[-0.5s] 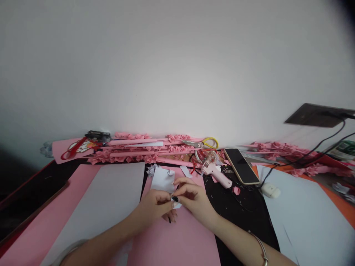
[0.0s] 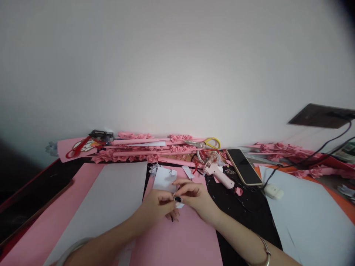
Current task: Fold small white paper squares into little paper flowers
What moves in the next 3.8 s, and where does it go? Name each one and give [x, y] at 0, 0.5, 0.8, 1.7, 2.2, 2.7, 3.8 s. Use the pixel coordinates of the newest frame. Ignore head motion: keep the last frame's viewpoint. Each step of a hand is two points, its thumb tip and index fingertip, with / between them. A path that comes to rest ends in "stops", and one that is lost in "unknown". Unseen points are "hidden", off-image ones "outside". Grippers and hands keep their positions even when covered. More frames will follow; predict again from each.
small folded white paper: [179, 202] [178, 202] [178, 201] [178, 202] [179, 203] [176, 200] [173, 197]
left hand: [178, 204]/[179, 213] [181, 202]/[178, 213] [179, 199]/[176, 210] [180, 203]/[179, 211] [181, 205]/[181, 213] [180, 206]/[180, 209] [178, 198]/[178, 203]
right hand: [177, 200]/[176, 195] [178, 198]/[178, 201] [186, 194]/[173, 196] [179, 194]/[182, 195] [179, 196]/[178, 210] [184, 189]/[181, 194] [183, 196]/[175, 199]

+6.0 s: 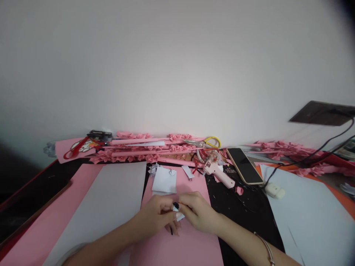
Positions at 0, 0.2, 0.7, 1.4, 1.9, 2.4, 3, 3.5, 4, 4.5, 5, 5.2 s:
small folded white paper: [179, 213] [178, 205] [177, 206] [175, 195] [175, 196] [172, 195] [176, 209] [178, 206] [179, 209] [176, 202] [178, 209] [178, 206]
left hand: [183, 213]/[180, 221] [181, 207]/[180, 217] [170, 218]/[172, 219] [177, 196]/[182, 197] [176, 192]/[181, 195] [173, 189]/[178, 196] [182, 210]/[183, 211] [183, 209]/[178, 218] [183, 210]/[178, 224] [180, 201]/[175, 213] [183, 208]/[179, 220] [181, 206]/[179, 218]
right hand: [177, 203]/[185, 217] [184, 190]/[191, 203] [177, 210]/[184, 215] [180, 194]/[185, 202] [184, 194]/[175, 192] [182, 206]/[171, 191] [177, 202]/[182, 211] [179, 196]/[176, 197] [176, 201]/[177, 207] [185, 198]/[171, 200] [175, 201]/[183, 213] [182, 190]/[185, 206]

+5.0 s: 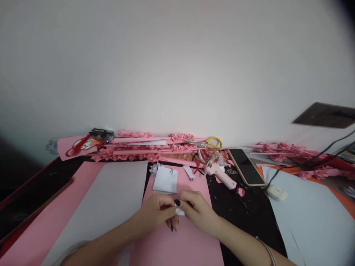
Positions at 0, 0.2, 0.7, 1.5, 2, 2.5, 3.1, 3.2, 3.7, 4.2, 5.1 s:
small folded white paper: [179, 209] [179, 206] [179, 200] [174, 195] [179, 203] [180, 207] [176, 195] stops
left hand: [184, 209]/[180, 220] [182, 207]/[180, 218] [180, 200]/[181, 212] [178, 196]/[180, 207] [181, 204]/[182, 215] [182, 209]/[182, 216] [176, 197]/[180, 196] [176, 199]/[182, 197] [173, 199]/[180, 199] [172, 198]/[176, 203] [173, 198]/[175, 203]
right hand: [177, 201]/[185, 214] [184, 190]/[186, 206] [180, 195]/[182, 200] [186, 195]/[173, 193] [182, 191]/[187, 207] [181, 200]/[183, 212] [184, 196]/[180, 199] [184, 197]/[179, 200] [183, 194]/[179, 199] [180, 197]/[177, 200] [182, 195]/[182, 199]

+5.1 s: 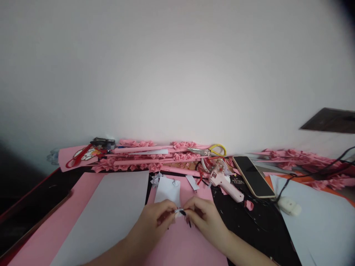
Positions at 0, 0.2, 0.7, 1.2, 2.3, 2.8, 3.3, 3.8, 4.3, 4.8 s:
left hand: [175, 215]/[178, 220] [173, 214]/[176, 220] [176, 219]/[175, 226] [177, 222]/[180, 223] [176, 224]/[176, 225] [174, 225]/[174, 229] [172, 224]/[177, 229] [169, 224]/[171, 228] [169, 226]/[173, 230] [175, 219]/[175, 226]
right hand: [185, 210]/[185, 216] [186, 210]/[192, 220] [185, 213]/[181, 221] [184, 215]/[184, 225] [185, 221]/[176, 227] [186, 221]/[181, 228] [185, 224]/[179, 227] [185, 224]/[182, 229] [187, 224]/[187, 229] [184, 218]/[187, 230]

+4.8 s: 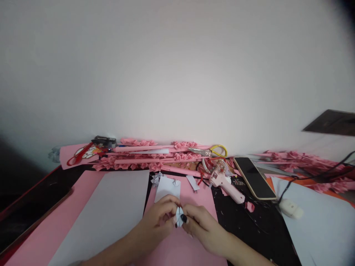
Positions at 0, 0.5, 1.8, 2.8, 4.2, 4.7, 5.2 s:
small folded white paper: [180, 216] [179, 217] [183, 223] stops
left hand: [176, 219]/[175, 226] [177, 214]/[175, 226] [182, 222]/[183, 234] [186, 227]/[179, 236] [181, 224]/[174, 232] [183, 223]/[176, 233] [185, 225]/[180, 234]
right hand: [184, 219]/[187, 230] [183, 218]/[187, 228] [182, 227]/[184, 230] [181, 220]/[190, 236] [185, 222]/[182, 226] [182, 224]/[184, 231] [185, 219]/[185, 234]

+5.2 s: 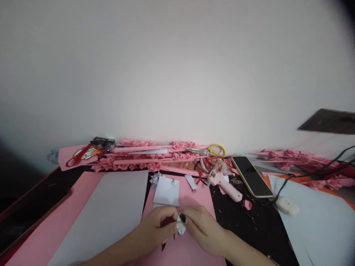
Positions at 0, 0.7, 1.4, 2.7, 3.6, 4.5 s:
left hand: [183, 223]/[179, 232] [181, 216]/[177, 225] [181, 211]/[176, 225] [183, 223]/[173, 231] [181, 229]/[176, 229] [179, 216]/[178, 228]
right hand: [183, 218]/[184, 232] [184, 218]/[184, 227] [184, 219]/[179, 227] [180, 227]/[181, 230] [183, 219]/[184, 233] [184, 220]/[184, 232]

